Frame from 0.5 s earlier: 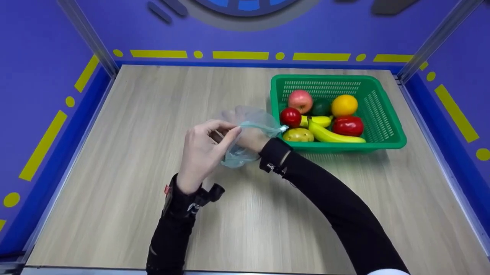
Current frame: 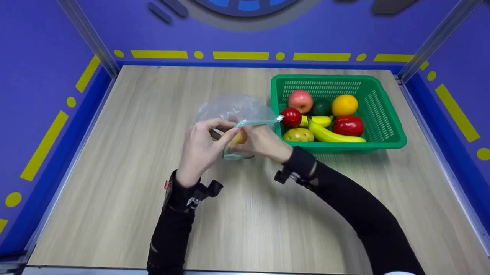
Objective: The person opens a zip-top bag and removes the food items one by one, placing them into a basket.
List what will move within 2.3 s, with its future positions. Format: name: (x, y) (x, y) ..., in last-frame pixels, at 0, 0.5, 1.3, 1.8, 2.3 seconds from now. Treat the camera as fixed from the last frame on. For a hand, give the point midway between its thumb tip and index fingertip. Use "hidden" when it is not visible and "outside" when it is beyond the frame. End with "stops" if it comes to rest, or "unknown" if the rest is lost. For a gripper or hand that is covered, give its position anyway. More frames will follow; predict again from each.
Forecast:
yellow-red peach: (239, 137) (268, 142) (331, 105) (330, 115) (331, 116)
right hand: (232, 137) (267, 144) (326, 109) (331, 116) (332, 113)

